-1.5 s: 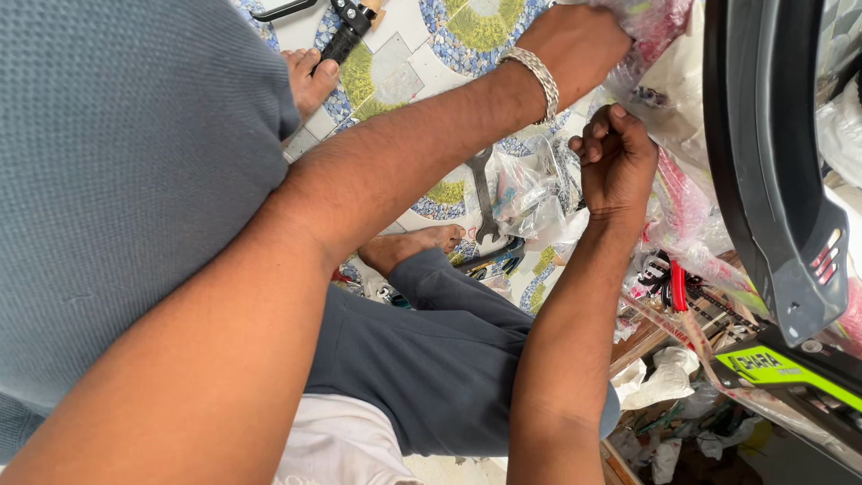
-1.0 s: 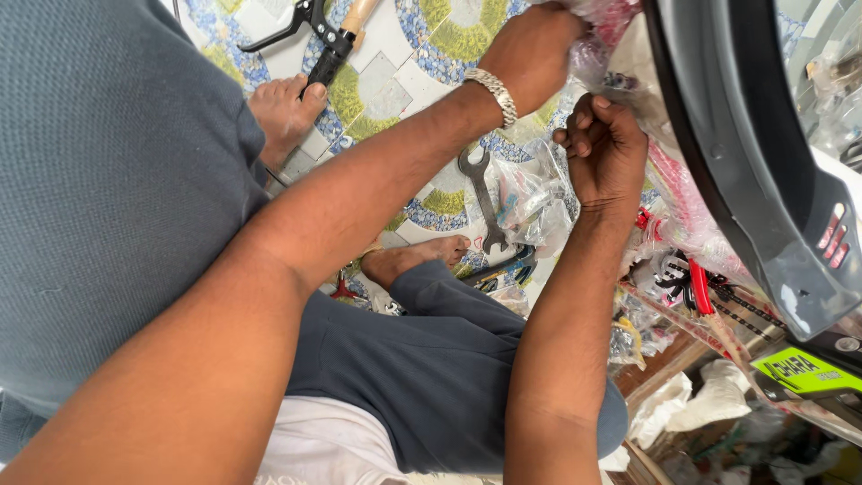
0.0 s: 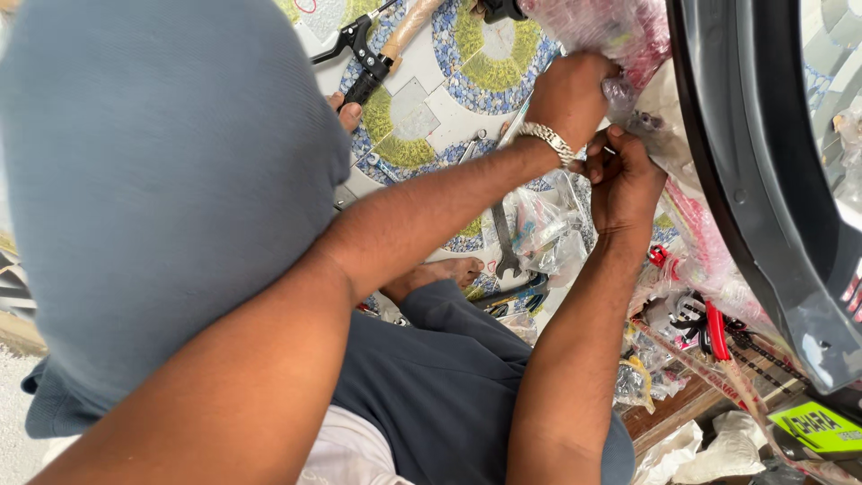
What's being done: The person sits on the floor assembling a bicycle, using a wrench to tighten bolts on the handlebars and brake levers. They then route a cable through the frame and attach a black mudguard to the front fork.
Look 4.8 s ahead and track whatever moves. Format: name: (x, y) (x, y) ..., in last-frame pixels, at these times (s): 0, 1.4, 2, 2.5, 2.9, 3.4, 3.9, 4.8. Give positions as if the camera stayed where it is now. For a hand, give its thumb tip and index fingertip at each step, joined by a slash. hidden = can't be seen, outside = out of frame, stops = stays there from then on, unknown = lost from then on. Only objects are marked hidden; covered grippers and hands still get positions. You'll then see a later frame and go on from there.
black brake cable: (306, 189) (306, 189) (306, 189) (306, 189) (274, 80) (267, 82) (279, 72) (281, 80)
left hand: (596, 84)/(613, 71) (586, 95)/(595, 85) (583, 102)/(613, 78) (548, 40)/(567, 3) (564, 32)/outside (566, 79)/(584, 23) (574, 67)/(580, 32) outside
right hand: (619, 133)/(607, 134) (603, 154)/(594, 154) (596, 147)/(637, 148) (595, 88)/(641, 78) (599, 66)/(601, 89) (583, 67)/(577, 83) (602, 53)/(609, 82) (644, 42)/(612, 75)

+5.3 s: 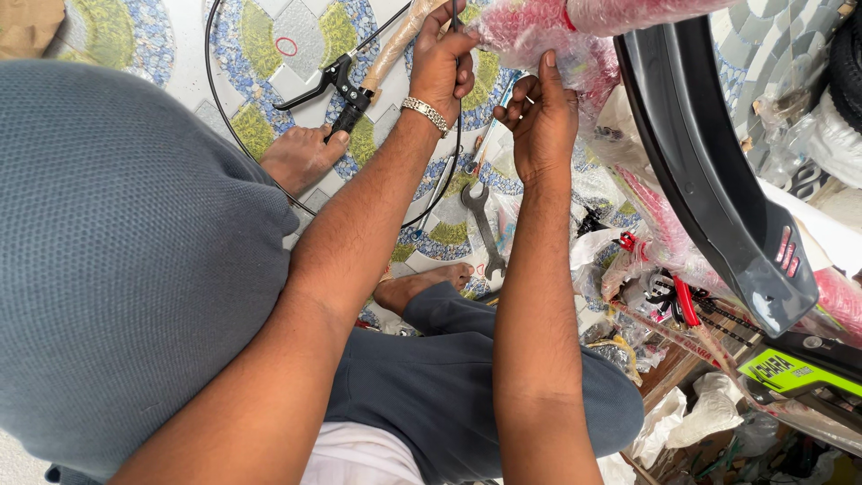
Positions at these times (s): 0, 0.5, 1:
black brake cable: (245, 148) (244, 155) (257, 170)
left hand: (470, 36)/(463, 7) outside (313, 14)/(301, 14)
right hand: (552, 56)/(534, 88) (539, 61)/(522, 99) (544, 70)/(523, 103)

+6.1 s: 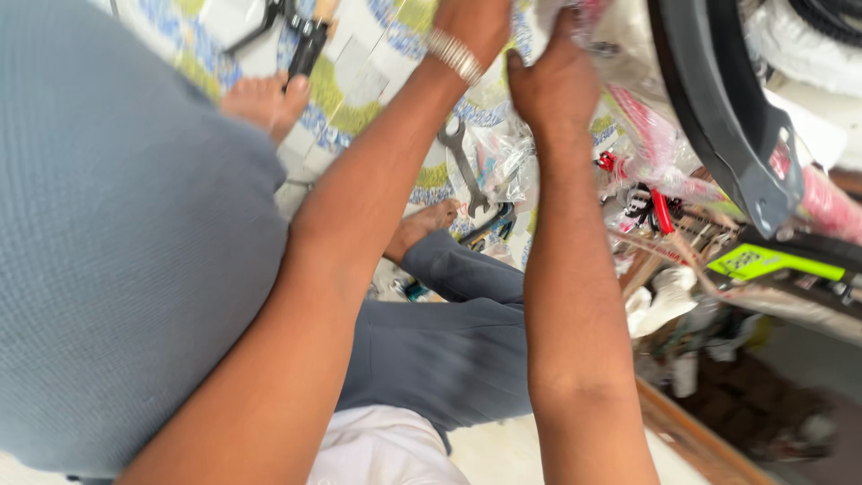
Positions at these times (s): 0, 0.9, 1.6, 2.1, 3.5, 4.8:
black brake cable: hidden outside (345, 10) outside outside outside
left hand: (502, 2)/(506, 1) outside outside outside outside outside
right hand: (513, 56)/(573, 9) (642, 135)/(659, 124) (647, 120)/(661, 119) (643, 122)/(656, 114) (595, 101)/(611, 79) (676, 129)/(690, 114)

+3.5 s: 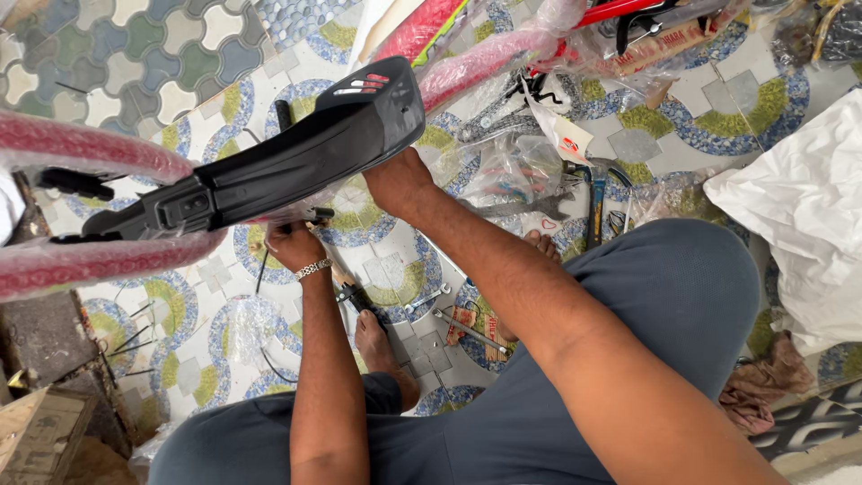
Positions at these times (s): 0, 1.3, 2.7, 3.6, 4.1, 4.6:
black brake cable: (259, 337) (261, 339) (239, 335) (270, 354) (281, 323) (274, 314)
left hand: (294, 209)/(297, 211) (290, 209)/(293, 208) (394, 191)/(380, 169) (423, 137)/(427, 115) (435, 123)/(432, 89) (437, 111)/(440, 89)
right hand: (381, 175)/(370, 159) (357, 157)/(354, 136) (449, 45)/(446, 38) (466, 84)/(447, 65) (459, 89)/(459, 68) (474, 100)/(466, 79)

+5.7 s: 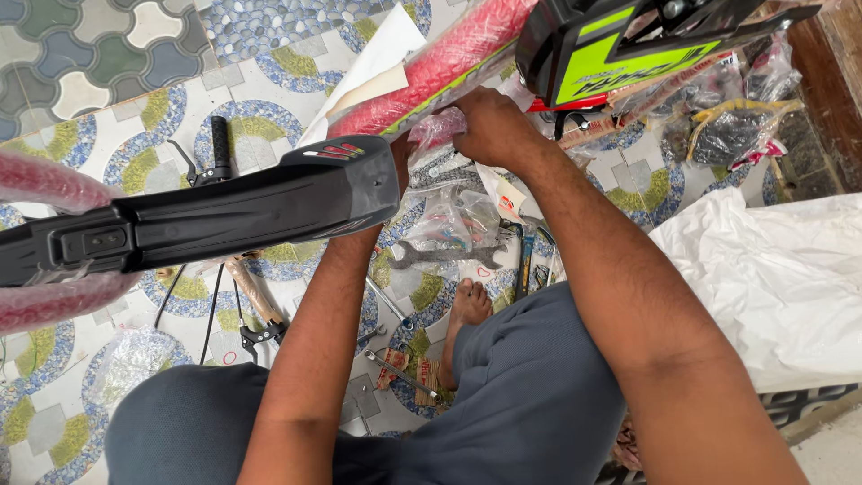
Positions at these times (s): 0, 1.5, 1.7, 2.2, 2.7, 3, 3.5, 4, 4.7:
black brake cable: (206, 344) (181, 350) (176, 351) (182, 353) (180, 355) (192, 344) (203, 339) (220, 340) (201, 338)
left hand: (404, 151)/(407, 133) (407, 154)/(403, 142) (408, 156)/(403, 144) (406, 151)/(399, 140) (401, 147)/(391, 139) (391, 137)/(380, 135) (376, 144)/(376, 139) (396, 144)/(398, 135) (387, 145)/(393, 133)
right hand: (457, 140)/(448, 107) (429, 121)/(426, 109) (425, 122)/(425, 113) (446, 128)/(442, 118) (465, 133)/(462, 110) (471, 154)/(480, 139) (538, 173)/(565, 164) (588, 94)/(616, 84) (484, 149)/(496, 135)

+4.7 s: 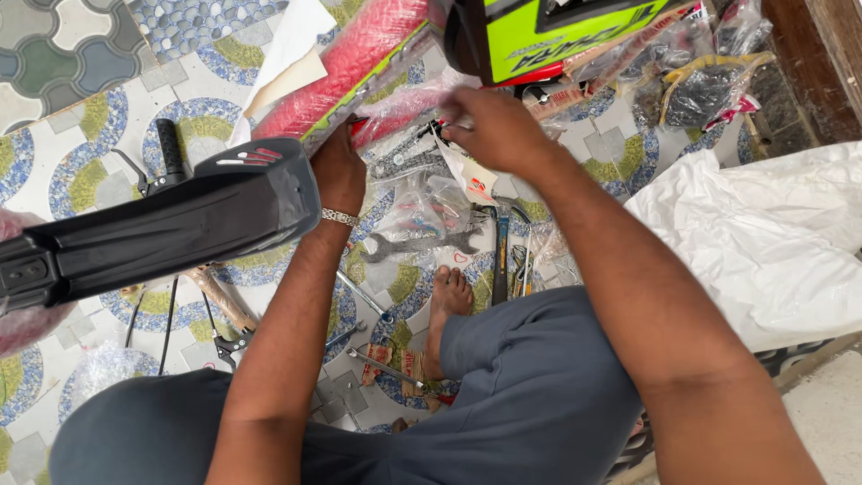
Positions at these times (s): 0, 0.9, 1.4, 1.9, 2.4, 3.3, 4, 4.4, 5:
right hand: (449, 131)/(461, 115) (434, 104)/(438, 90) (431, 152)/(427, 121) (441, 182)/(422, 117) (459, 179)/(431, 112) (424, 130)/(427, 104) (426, 129)/(428, 109) (445, 163)/(419, 102) (417, 156)/(408, 93)

